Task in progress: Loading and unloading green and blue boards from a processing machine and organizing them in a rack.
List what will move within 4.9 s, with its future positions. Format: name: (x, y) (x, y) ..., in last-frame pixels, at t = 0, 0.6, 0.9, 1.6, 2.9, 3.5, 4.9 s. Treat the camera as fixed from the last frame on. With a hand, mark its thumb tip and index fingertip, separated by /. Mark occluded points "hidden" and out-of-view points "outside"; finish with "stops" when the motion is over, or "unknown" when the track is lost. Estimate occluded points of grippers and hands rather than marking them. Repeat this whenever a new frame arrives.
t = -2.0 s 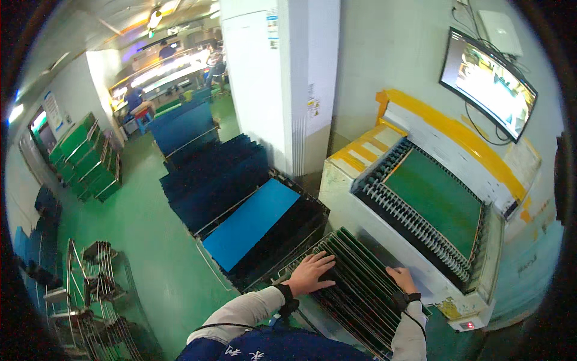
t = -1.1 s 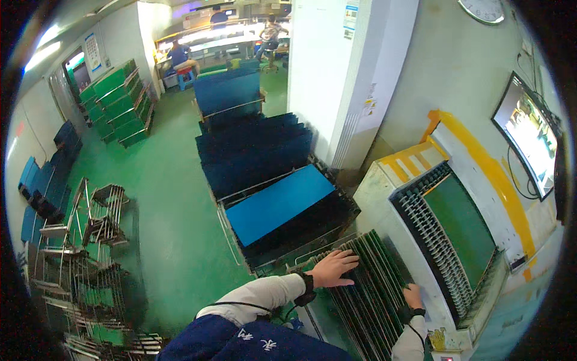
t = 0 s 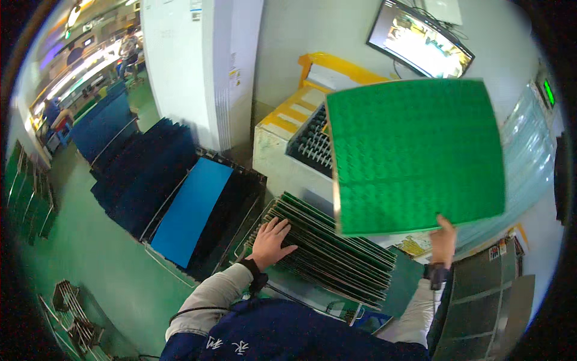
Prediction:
green circuit board: (415, 153) (366, 198) (370, 196) (375, 190) (381, 182) (383, 178) (379, 172)
right hand: (432, 227)/(436, 217) (365, 241)/(362, 242) (357, 236)/(352, 239) (356, 227)/(351, 229) (358, 219)/(354, 222) (359, 215)/(355, 218) (362, 204)/(357, 207)

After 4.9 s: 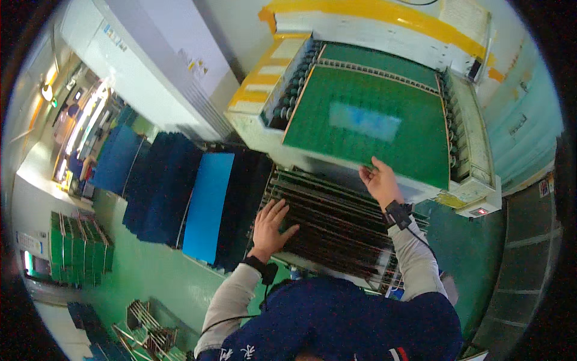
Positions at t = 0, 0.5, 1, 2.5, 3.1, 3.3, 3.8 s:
green circuit board: (371, 122) (354, 104) stops
left hand: (295, 227)/(287, 207) (297, 226)/(287, 206) (298, 225)/(289, 205) (310, 225)/(298, 197) (302, 225)/(291, 203) stops
right hand: (375, 158)/(371, 162) (346, 190)/(354, 189) (353, 186)/(360, 184) (369, 179)/(378, 178) (352, 186)/(366, 182) (353, 187)/(364, 183) (349, 188)/(363, 184)

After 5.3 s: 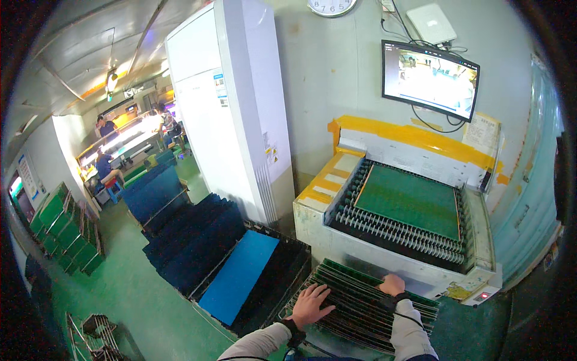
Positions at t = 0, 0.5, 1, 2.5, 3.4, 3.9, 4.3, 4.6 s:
green circuit board: (379, 281) (379, 281) (379, 287) (398, 236) (403, 240) (406, 239) stops
right hand: (379, 288)/(384, 282) (380, 291)/(384, 289) (378, 292)/(388, 289) (410, 272)/(410, 270) (400, 276)/(396, 277) (399, 274)/(395, 275) stops

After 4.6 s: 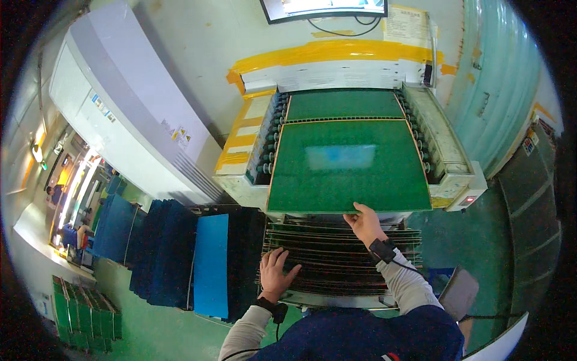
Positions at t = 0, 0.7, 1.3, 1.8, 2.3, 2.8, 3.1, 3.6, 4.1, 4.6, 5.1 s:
green circuit board: (347, 164) (345, 159) (346, 156) (325, 155) stops
left hand: (298, 266)/(287, 252) (299, 266)/(286, 252) (299, 266)/(287, 252) (299, 266)/(287, 251) (300, 265)/(288, 251) (302, 266)/(288, 251) (304, 263)/(291, 248) (303, 263)/(289, 250) (292, 256)/(289, 249) stops
right hand: (356, 203)/(355, 205) (357, 196)/(356, 198) (358, 192)/(356, 194) (350, 194)/(347, 199) (336, 228)/(344, 225) (345, 222)/(351, 218) (348, 218)/(354, 215) (347, 213)/(351, 211) (348, 212)/(353, 205) (345, 218)/(353, 206) (348, 214)/(354, 205)

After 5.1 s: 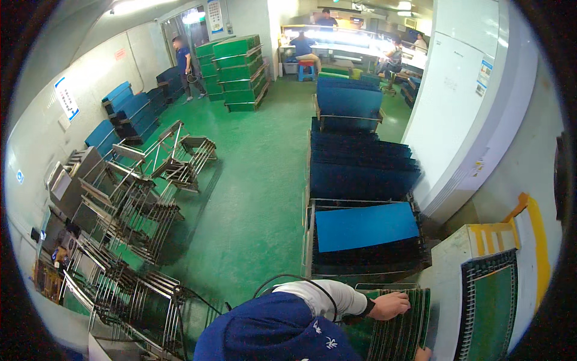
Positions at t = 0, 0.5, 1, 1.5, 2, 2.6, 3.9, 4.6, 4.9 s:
green circuit board: (426, 329) (426, 329) (426, 329) (426, 329) (427, 332) (437, 340) (470, 342) stops
right hand: (419, 347)/(423, 348) (420, 350)/(423, 351) (420, 347)/(424, 348) (422, 348)/(427, 346) (422, 347)/(422, 351) (441, 357)/(446, 360) outside outside outside

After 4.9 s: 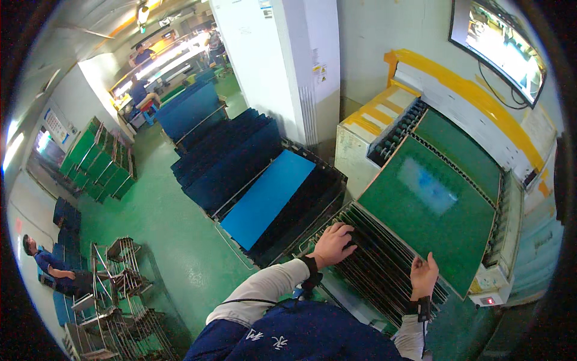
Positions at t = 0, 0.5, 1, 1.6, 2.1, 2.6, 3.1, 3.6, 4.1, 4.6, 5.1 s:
green circuit board: (435, 208) (440, 206) (447, 202) (449, 199) (451, 196) (448, 187) stops
right hand: (433, 252)/(427, 255) (429, 249)/(426, 249) (432, 242)/(429, 243) (434, 237)/(431, 238) (435, 234)/(432, 237) (438, 229)/(432, 231) (397, 246)/(400, 250) (400, 244)/(405, 247) (403, 245)/(409, 245) (402, 245)/(407, 246) (407, 246)/(412, 246)

